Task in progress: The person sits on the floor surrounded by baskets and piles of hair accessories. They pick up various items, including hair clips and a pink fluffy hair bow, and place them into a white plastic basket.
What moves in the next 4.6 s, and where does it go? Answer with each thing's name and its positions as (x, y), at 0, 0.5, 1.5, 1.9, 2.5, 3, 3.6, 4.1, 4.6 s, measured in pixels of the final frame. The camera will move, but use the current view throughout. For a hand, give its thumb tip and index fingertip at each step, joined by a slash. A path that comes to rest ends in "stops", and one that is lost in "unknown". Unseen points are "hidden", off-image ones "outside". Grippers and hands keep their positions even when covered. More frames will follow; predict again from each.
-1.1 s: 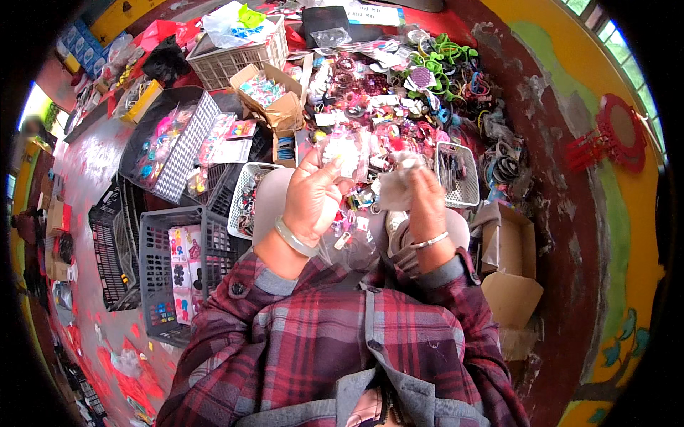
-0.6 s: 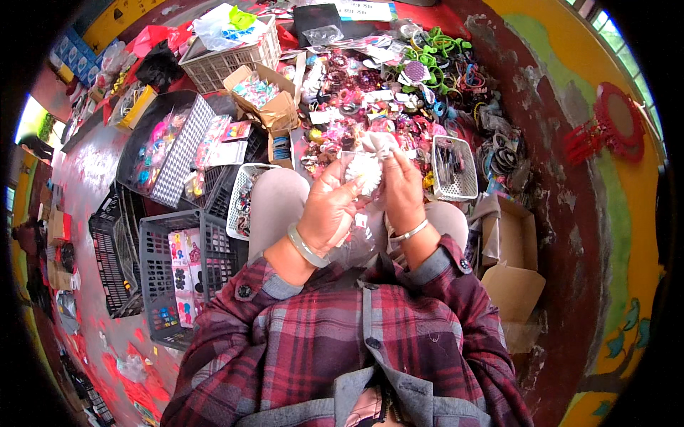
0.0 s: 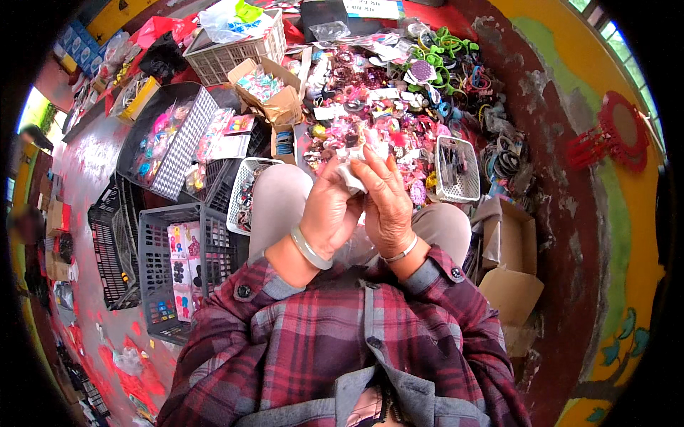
white flower hair clip in clear packet: (351, 171) (359, 167) (367, 172) (369, 170) (356, 168) (323, 147) (148, 177) (140, 167) hidden
small white accessory packet: (370, 149) (379, 161) (388, 163) (389, 163) hidden hidden hidden hidden hidden
left hand: (356, 171)/(357, 148) (350, 169)/(353, 143) (366, 176)/(370, 148) (372, 180)/(378, 152) (368, 186)/(374, 158) (316, 158)/(321, 133) (149, 179)/(145, 174) (140, 165)/(139, 168) (124, 168)/(124, 170)
right hand: (366, 185)/(357, 164) (399, 175)/(393, 156) (395, 159)/(389, 138) (404, 167)/(392, 151) (375, 183)/(367, 166) (351, 175)/(337, 159) (384, 170)/(377, 162) (362, 173)/(356, 169) (353, 165)/(345, 161)

